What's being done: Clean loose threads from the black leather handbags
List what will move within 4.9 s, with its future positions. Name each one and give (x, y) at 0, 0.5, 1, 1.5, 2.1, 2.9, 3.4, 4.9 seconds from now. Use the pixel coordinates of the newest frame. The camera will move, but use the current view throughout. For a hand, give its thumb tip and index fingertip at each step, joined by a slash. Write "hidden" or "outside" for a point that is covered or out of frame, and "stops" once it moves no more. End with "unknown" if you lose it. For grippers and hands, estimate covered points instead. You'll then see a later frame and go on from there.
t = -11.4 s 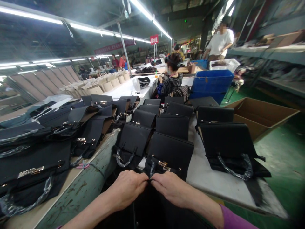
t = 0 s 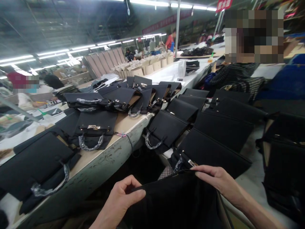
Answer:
black leather handbag: (174, 204) (178, 202) (181, 202) (185, 199) (185, 195) (185, 193) (188, 192) (178, 206)
left hand: (146, 190)/(139, 194) (152, 184)/(151, 184) (158, 181)/(156, 188) (173, 178)/(172, 182) (179, 174)/(177, 178) (178, 171)/(177, 176) (187, 171)/(189, 177) (173, 178)/(166, 183)
right hand: (194, 171)/(189, 171) (196, 174)/(190, 173) (196, 173)/(190, 173) (198, 175)/(189, 171) (199, 175)/(190, 173) (198, 174)/(190, 173) (201, 175)/(192, 174) (185, 178)/(180, 177)

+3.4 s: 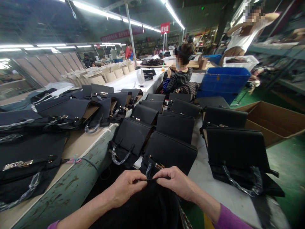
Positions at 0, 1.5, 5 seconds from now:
black leather handbag: (149, 207) outside (149, 226)
left hand: (147, 182)/(150, 187) (132, 198)/(123, 210) unknown
right hand: (159, 181)/(152, 182) (146, 190)/(142, 190) (147, 192)/(141, 194)

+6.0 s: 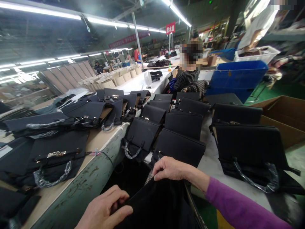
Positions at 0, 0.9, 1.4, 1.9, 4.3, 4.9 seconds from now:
black leather handbag: (160, 206) (159, 217) (155, 224) (158, 208) (165, 203) (168, 209)
left hand: (131, 203)/(130, 205) (123, 213)/(125, 210) (122, 219)/outside (122, 210)/(118, 219) (160, 182)/(167, 185) (161, 184)/(166, 189)
right hand: (156, 181)/(153, 179) (159, 183)/(155, 183) (147, 192)/(147, 197) (159, 175)/(150, 178) unknown

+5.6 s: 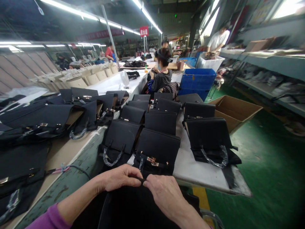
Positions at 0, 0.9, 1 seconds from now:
black leather handbag: (141, 207) (153, 203) (153, 202)
left hand: (141, 184)/(145, 185) (150, 178)/(147, 186) (152, 177)/(150, 186)
right hand: (146, 181)/(149, 187) (188, 191)/(183, 196) (189, 196)/(183, 195)

